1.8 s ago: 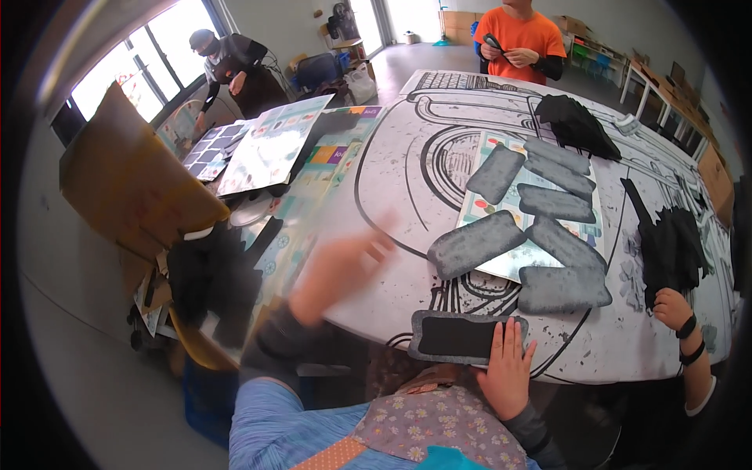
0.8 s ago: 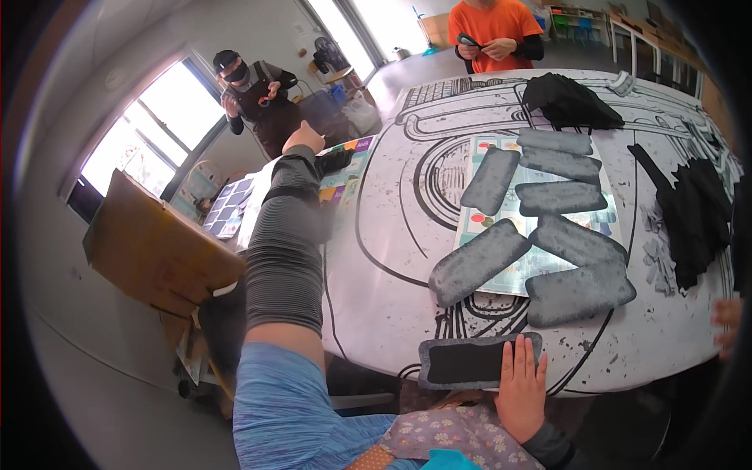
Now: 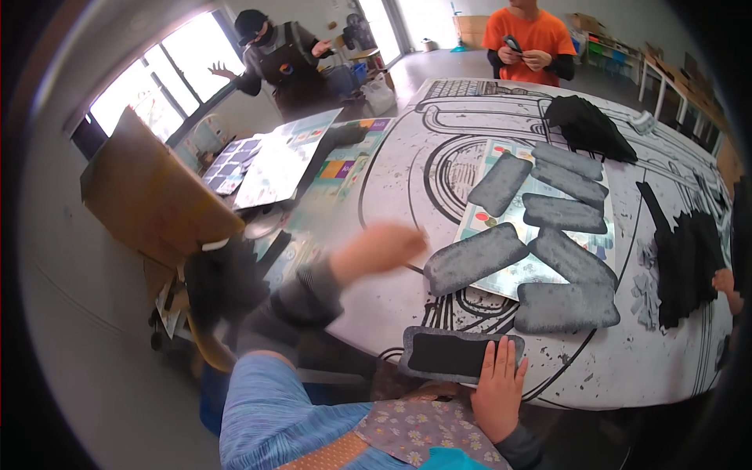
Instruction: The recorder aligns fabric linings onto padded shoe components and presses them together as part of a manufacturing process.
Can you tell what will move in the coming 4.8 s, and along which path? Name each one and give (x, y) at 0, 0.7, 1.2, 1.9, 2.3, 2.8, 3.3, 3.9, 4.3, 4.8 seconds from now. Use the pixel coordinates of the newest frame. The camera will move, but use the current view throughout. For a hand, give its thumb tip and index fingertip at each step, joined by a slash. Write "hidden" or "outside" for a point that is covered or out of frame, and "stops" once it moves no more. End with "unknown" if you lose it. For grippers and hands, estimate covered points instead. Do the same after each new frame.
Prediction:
grey shoe pad with black lining attached: (461, 355) (465, 354) (459, 349) (404, 337) (347, 190) (357, 197) (348, 204) stops
grey padded shoe component: (476, 257) (476, 257) (476, 257) (476, 257) (476, 257) (476, 257) (473, 258) (423, 328) (411, 334) (429, 347)
left hand: (421, 251)/(415, 244) (455, 389)/(470, 350) (437, 381)/(450, 340) (360, 329)/(375, 325) (320, 216)/(327, 203) (337, 221)/(337, 203) (429, 299)/(429, 296) (361, 349)/(364, 347) (353, 356)/(352, 355) (359, 356)/(359, 355)
right hand: (476, 388)/(493, 345) (455, 395)/(482, 347) (465, 388)/(500, 346) (489, 392)/(486, 379) (500, 377)/(499, 366) (499, 377)/(499, 364) (500, 377)/(500, 365) (486, 353)/(487, 338) (468, 346)/(473, 336) (472, 386)/(477, 373)

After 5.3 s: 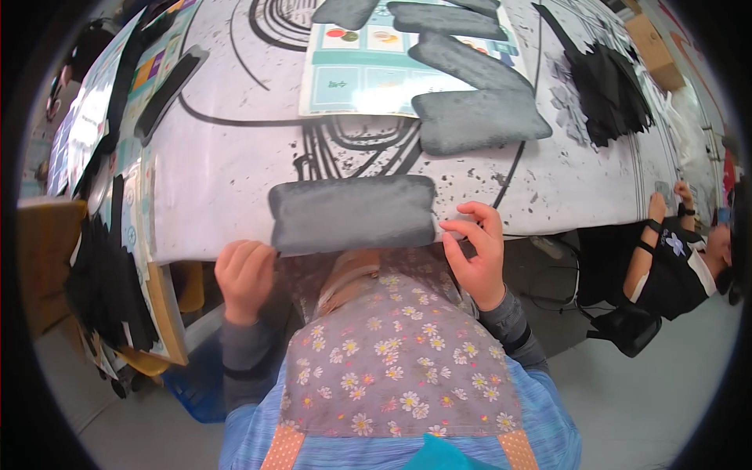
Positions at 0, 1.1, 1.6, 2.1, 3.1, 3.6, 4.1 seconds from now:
black fabric lining: hidden (128, 314) (131, 282) (137, 291) (252, 265) (321, 286) (347, 210)
left hand: (271, 252)/(270, 251) (148, 249)/(130, 249) (147, 296)/(123, 294) (158, 319)/(127, 314) (236, 317)/(200, 313) (313, 316)/(290, 302) (265, 219)/(267, 216)
right hand: (446, 239)/(445, 227) (478, 207)/(478, 204) (469, 198)/(469, 196) (468, 200)/(469, 197) (356, 314)/(348, 326) (361, 284)/(355, 277) (392, 233)/(368, 205)

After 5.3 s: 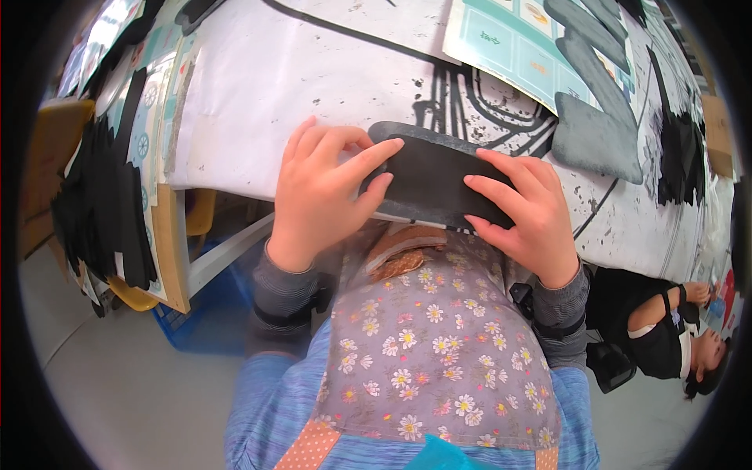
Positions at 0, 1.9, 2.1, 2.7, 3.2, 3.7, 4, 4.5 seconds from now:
grey padded shoe component: (439, 176) (453, 186) (456, 185) (454, 184) (447, 182) (457, 180) stops
black fabric lining: (444, 180) (461, 189) (461, 187) (462, 185) (457, 184) (463, 186) (462, 185) (502, 192)
left hand: (377, 176)/(388, 149) (354, 173)/(368, 136) (356, 172)/(367, 128) (369, 175)/(385, 132) (350, 176)/(377, 142) (346, 177)/(372, 141) (346, 177)/(369, 139) (477, 217)/(509, 187)
right hand: (482, 217)/(478, 181) (504, 236)/(518, 189) (513, 236)/(535, 186) (532, 230)/(549, 189) (533, 227)/(551, 186) (513, 230)/(532, 180) stops

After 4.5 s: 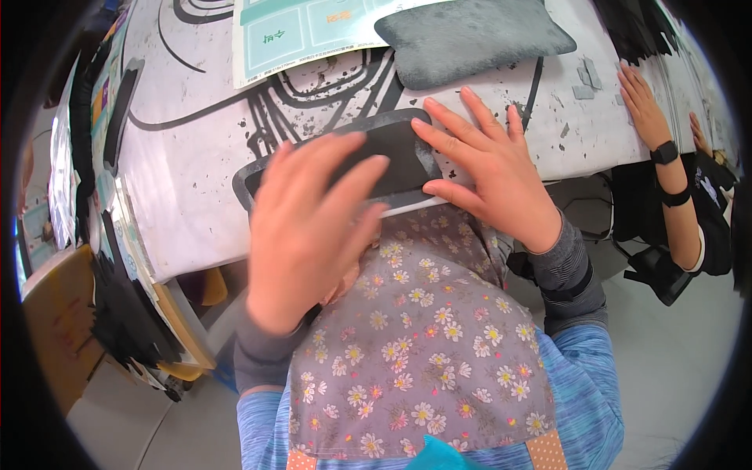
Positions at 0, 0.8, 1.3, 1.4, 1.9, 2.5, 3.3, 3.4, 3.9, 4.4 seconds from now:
black fabric lining: (367, 167) (358, 161) (348, 170) (350, 170) (334, 171) (334, 171) (331, 176) (329, 177) (324, 168) (324, 168)
left hand: (358, 204)/(364, 159) (357, 186)/(359, 177) (382, 196)/(380, 188) (386, 198)/(388, 181) (381, 236)/(388, 178) (393, 220)/(394, 174) (259, 218)/(254, 184) stops

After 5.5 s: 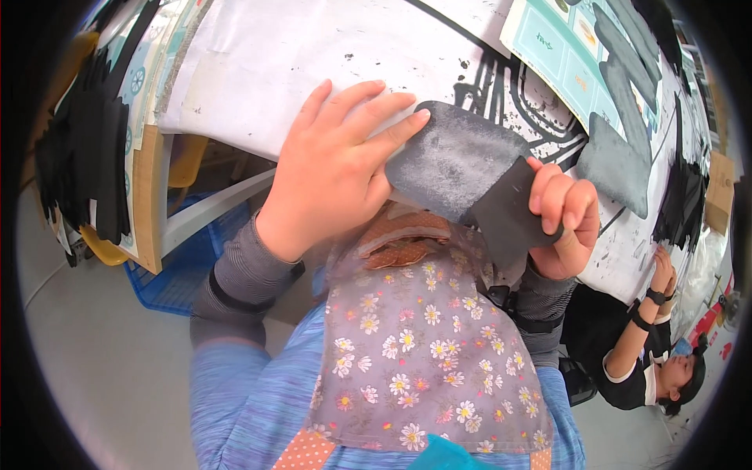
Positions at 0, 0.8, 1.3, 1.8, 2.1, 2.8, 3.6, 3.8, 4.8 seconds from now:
black fabric lining: (512, 214) (474, 177) (472, 173) (481, 172) (485, 173) (488, 176) (488, 176) (488, 176) hidden
left hand: (366, 151)/(422, 116) (389, 149)/(426, 125) unknown
right hand: (554, 219)/(566, 222) (480, 149)/(493, 134) (460, 146)/(476, 136) (454, 142)/(466, 127) (449, 153)/(447, 136) (460, 248)/(521, 180) (464, 240)/(531, 178) (478, 238)/(544, 191) (492, 206)/(499, 182)

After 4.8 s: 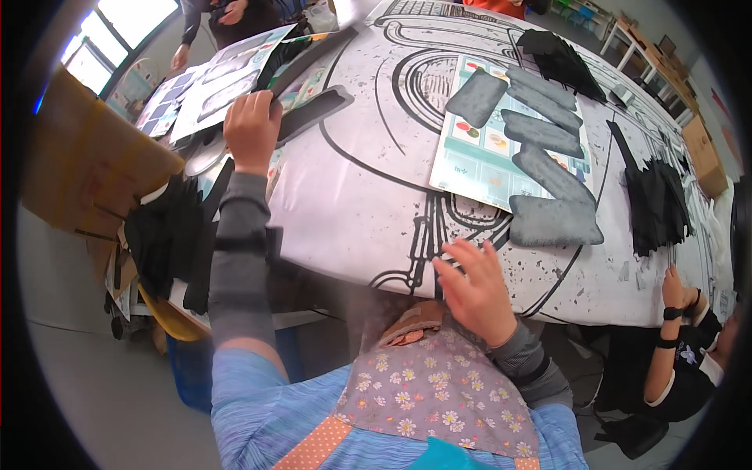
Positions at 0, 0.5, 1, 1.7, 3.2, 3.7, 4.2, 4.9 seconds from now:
grey padded shoe component: (308, 62) (308, 108) (326, 116) (334, 133) (349, 129) (338, 129) (327, 133) (347, 140)
black fabric lining: (308, 62) (308, 107) (325, 115) (335, 132) (353, 132) (342, 129) (331, 134) (347, 140)
left hand: (275, 104)/(272, 96) (285, 123)/(282, 116) (315, 134)/(307, 108) (307, 157)/(319, 112) (360, 147)/(365, 136) (346, 141)/(349, 140) (326, 144)/(351, 138) (322, 135)/(323, 125)
right hand: (450, 281)/(440, 261) (449, 296)/(446, 281) stops

